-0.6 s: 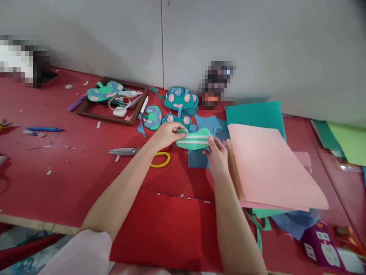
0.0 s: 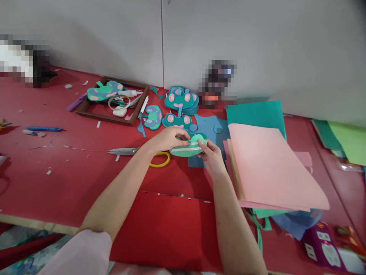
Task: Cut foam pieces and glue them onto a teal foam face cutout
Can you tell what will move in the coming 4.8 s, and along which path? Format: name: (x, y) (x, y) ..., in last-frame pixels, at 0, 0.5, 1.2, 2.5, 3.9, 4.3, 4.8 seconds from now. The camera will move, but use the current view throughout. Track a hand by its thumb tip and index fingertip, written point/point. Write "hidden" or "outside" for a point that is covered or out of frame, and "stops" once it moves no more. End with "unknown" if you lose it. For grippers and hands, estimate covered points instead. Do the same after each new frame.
light green foam cutout: (189, 147) (186, 140) (183, 138) (202, 138) (201, 139) (195, 129) (199, 129)
white tape backing strip: (193, 143) (190, 138) (186, 135) hidden hidden (194, 131) (175, 115)
white tape backing strip: (187, 149) (187, 142) (183, 141) hidden hidden hidden (197, 132)
left hand: (190, 144)/(190, 143) (184, 134)/(185, 130) (181, 129)/(181, 126) (198, 137)/(201, 138) (197, 139)/(199, 140) (188, 128)/(190, 129) (165, 113)/(165, 114)
right hand: (200, 141)/(200, 146) (202, 141)/(200, 143) (199, 143)/(197, 143) (204, 140)/(203, 140) (203, 141)/(200, 140) (206, 139)/(205, 139) (214, 138)/(213, 138)

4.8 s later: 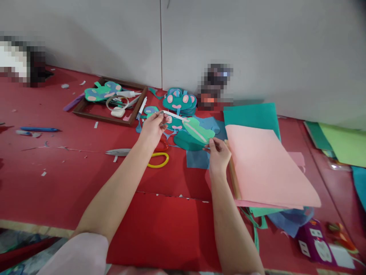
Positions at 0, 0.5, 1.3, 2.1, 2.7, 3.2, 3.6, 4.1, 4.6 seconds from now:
light green foam cutout: (198, 130) (201, 130) (199, 130) (194, 128) (195, 127) (196, 127) (193, 125) stops
white tape backing strip: (174, 116) (131, 88) hidden hidden hidden hidden hidden hidden hidden
white tape backing strip: (196, 133) (199, 133) (196, 133) (193, 131) (193, 130) (195, 131) (191, 129) stops
left hand: (164, 114)/(164, 115) (135, 102)/(143, 105) (121, 104)/(137, 101) (190, 131)/(191, 130) (192, 131)/(190, 128) (184, 121)/(183, 128) (180, 119)/(178, 124) stops
right hand: (212, 139)/(211, 139) (211, 139)/(211, 139) (209, 139)/(208, 139) (209, 139)/(207, 138) (206, 140)/(207, 145) (209, 138)/(206, 143) (205, 140)/(203, 141) (204, 141)/(202, 141) (203, 142)/(201, 139)

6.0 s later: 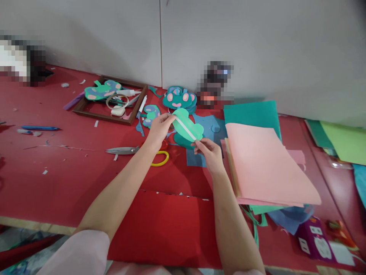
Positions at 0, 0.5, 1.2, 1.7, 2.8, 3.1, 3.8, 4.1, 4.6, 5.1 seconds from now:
light green foam cutout: (188, 125) (199, 125) (201, 136) (201, 137) (201, 137) (201, 137) (201, 137) (200, 137) (193, 124) (207, 127)
white tape backing strip: (185, 128) (192, 125) hidden hidden hidden hidden hidden hidden (183, 120) (69, 95)
left hand: (176, 116)/(175, 121) (196, 134)/(198, 134) (196, 138)/(196, 138) (194, 139)/(193, 141) (193, 140)/(192, 142) (192, 140)/(191, 143) (193, 138)/(192, 140) (192, 138)/(192, 139) (178, 120)/(181, 121) (103, 98)/(112, 92)
right hand: (197, 142)/(196, 144) (204, 139)/(203, 141) (200, 140)/(198, 143) (198, 142)/(196, 143) (197, 142)/(195, 143) (197, 143)/(195, 144) (197, 142)/(195, 143) (197, 142)/(195, 144) (201, 140)/(200, 142) (208, 138)/(207, 141)

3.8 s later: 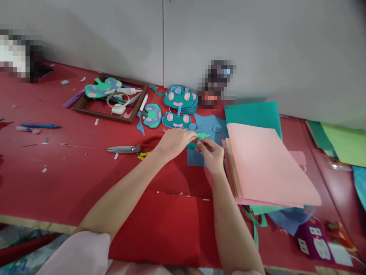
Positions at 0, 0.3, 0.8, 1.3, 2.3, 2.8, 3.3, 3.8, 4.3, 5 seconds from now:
light green foam cutout: (202, 136) (202, 136) (194, 123) (208, 126) (212, 131) (212, 131) (212, 130) (212, 131) (212, 130) (221, 127)
plain teal foam face cutout: (192, 146) (192, 146) (192, 146) (192, 146) (192, 146) (192, 146) (192, 146) (192, 139) (192, 138) (196, 129)
white tape backing strip: hidden hidden (184, 119) (69, 92) (155, 134) (138, 128) (118, 122) (94, 114) stops
left hand: (194, 137)/(193, 139) (193, 137)/(193, 139) (179, 119)/(182, 120) (104, 96)/(113, 89) (154, 105)/(159, 109) (161, 134)/(161, 135) unknown
right hand: (198, 142)/(196, 143) (198, 142)/(196, 144) (202, 139)/(201, 142) (209, 138)/(208, 141) (213, 136)/(212, 140) (212, 137)/(211, 140) (212, 136)/(211, 139) (213, 137)/(212, 140) (213, 137)/(212, 140) (221, 136)/(221, 139)

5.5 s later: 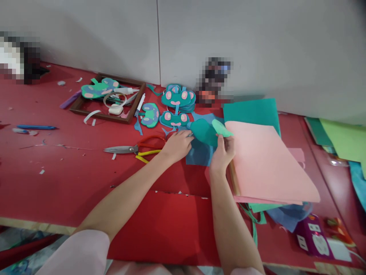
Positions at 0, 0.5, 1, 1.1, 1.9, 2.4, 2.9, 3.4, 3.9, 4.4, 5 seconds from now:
light green foam cutout: (221, 128) (220, 129) (218, 129) (218, 129) (216, 130) (212, 127) (215, 131) (204, 125) (197, 120) (200, 122) (203, 127)
plain teal foam face cutout: (204, 131) (203, 134) (202, 134) (201, 134) (200, 134) (198, 135) (192, 138) (192, 142) stops
small white paper scrap: hidden (171, 141) (106, 86) (106, 83) (124, 127) stops
left hand: (190, 141)/(194, 140) (188, 147)/(192, 139) (119, 92)/(123, 80) (110, 88)/(121, 82) (154, 110)/(154, 108) (183, 136)/(189, 130) (177, 139)/(180, 135) (195, 137)/(195, 129) (193, 127)/(186, 129) (196, 128)/(185, 130) (196, 129)/(191, 129)
right hand: (223, 136)/(220, 136) (222, 136)/(218, 135) (221, 135)/(217, 136) (220, 136)/(216, 137) (218, 136)/(216, 138) (216, 136)/(215, 140) (216, 136)/(215, 139) (207, 138)/(207, 139) (209, 135)/(205, 135) (218, 132)/(212, 133) (217, 133)/(214, 136)

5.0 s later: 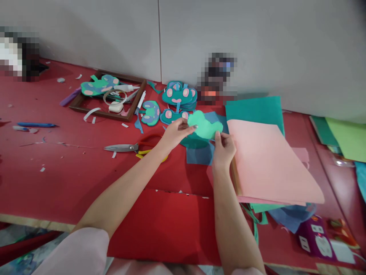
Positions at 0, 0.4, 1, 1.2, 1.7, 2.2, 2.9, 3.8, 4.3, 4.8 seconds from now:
light green foam cutout: (205, 125) (203, 127) (197, 135) (195, 137) stops
left hand: (198, 127)/(192, 127) (182, 119)/(183, 125) (183, 130)/(181, 134) (181, 133)/(180, 137) (179, 133)/(178, 136) (179, 134)/(178, 135) (179, 133)/(178, 134) (178, 133)/(179, 134) stops
right hand: (219, 132)/(216, 135) (218, 132)/(216, 135) (212, 134)/(212, 136) (210, 136)/(211, 137) (206, 137)/(208, 140) stops

